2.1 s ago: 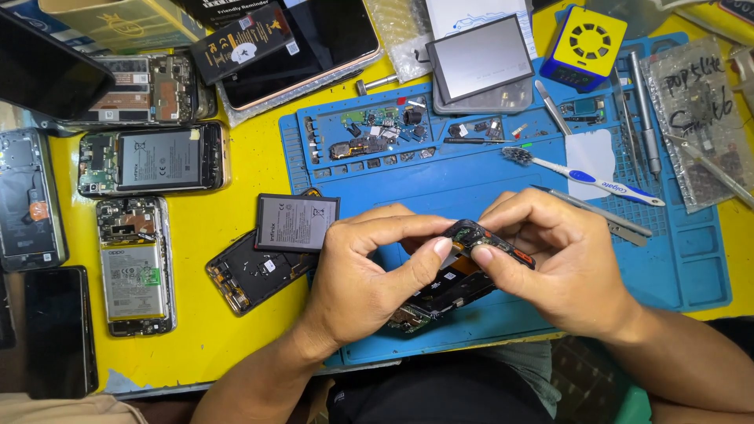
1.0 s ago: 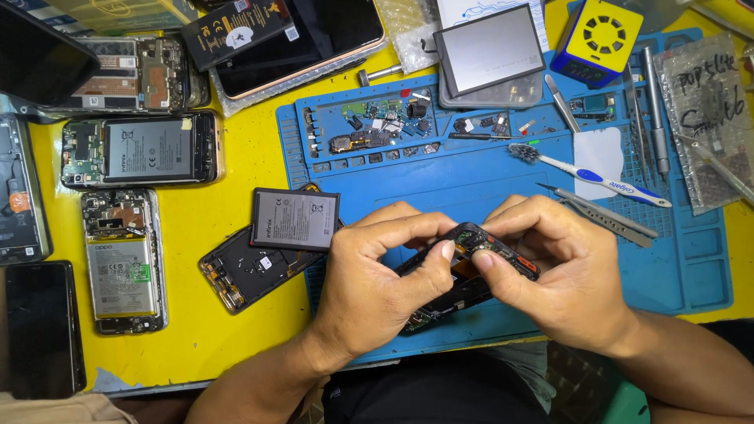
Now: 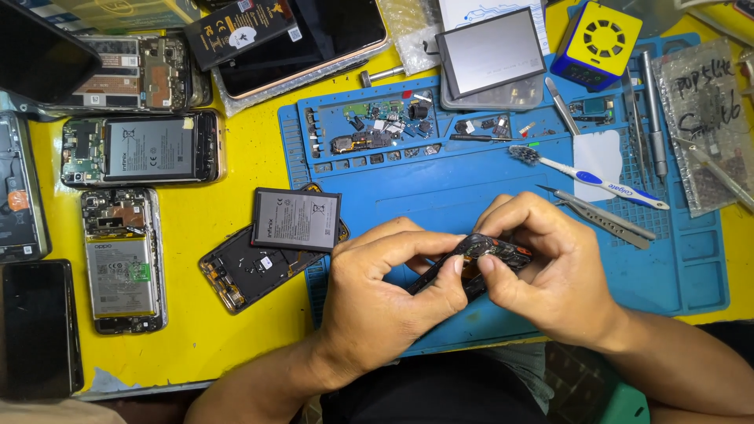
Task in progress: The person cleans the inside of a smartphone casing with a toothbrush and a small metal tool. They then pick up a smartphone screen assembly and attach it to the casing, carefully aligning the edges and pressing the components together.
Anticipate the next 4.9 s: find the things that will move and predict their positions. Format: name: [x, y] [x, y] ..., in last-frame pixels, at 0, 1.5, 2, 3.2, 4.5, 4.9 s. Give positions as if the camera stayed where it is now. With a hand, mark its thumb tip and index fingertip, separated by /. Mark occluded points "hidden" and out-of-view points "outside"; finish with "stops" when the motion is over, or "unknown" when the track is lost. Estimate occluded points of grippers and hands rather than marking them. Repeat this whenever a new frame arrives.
opened smartphone with exposed circuit board: [465, 271] [422, 241] [349, 174] [394, 186] [370, 186] [370, 183]
left hand: [464, 260]/[465, 243] [441, 255]/[441, 198] [399, 290]/[440, 180] [415, 279]/[459, 207] [430, 294]/[444, 207] [433, 295]/[444, 203]
right hand: [478, 257]/[485, 244] [517, 184]/[513, 182] [456, 265]/[445, 238] [454, 279]/[466, 255] [468, 266]/[467, 244] [477, 267]/[469, 242]

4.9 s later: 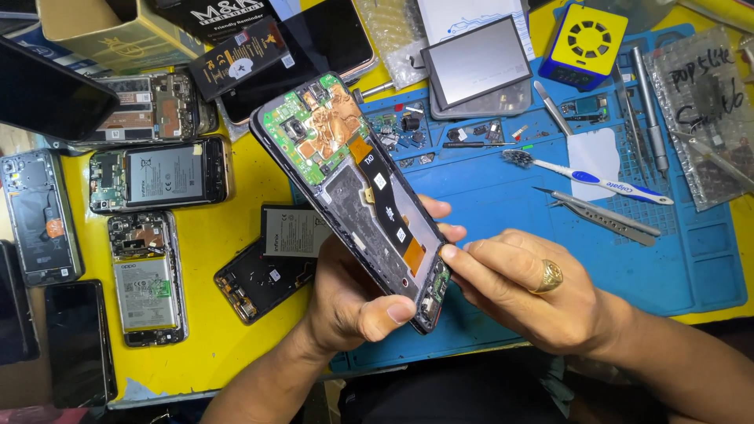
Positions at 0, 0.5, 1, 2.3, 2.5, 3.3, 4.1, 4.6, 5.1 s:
opened smartphone with exposed circuit board: [356, 200] [347, 201] [365, 199] [471, 334] [463, 335] [458, 337] stops
left hand: [413, 304]/[427, 215] [397, 302]/[418, 207] [420, 310]/[433, 216] [421, 324]/[422, 321] [421, 328]/[418, 326] [422, 318]/[421, 326] [416, 313]/[420, 321] [417, 313]/[419, 323] [420, 318]/[421, 326]
right hand: [465, 274]/[454, 250] [454, 271]/[456, 248] [462, 277]/[457, 251] [463, 309]/[430, 277] [450, 320]/[413, 303] [480, 349]/[470, 312] [468, 353]/[440, 321] stops

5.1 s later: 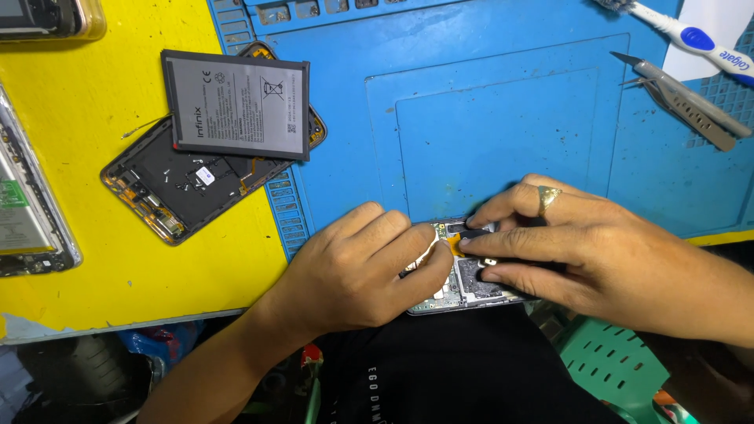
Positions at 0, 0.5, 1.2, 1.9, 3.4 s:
left hand: [440, 241]/[438, 251] [433, 234]/[443, 241] [413, 222]/[440, 241] [441, 234]/[433, 246] [449, 227]/[435, 240]
right hand: [498, 284]/[457, 243] [501, 272]/[460, 234] [498, 261]/[457, 231] [503, 319]/[468, 238] [505, 320]/[470, 241]

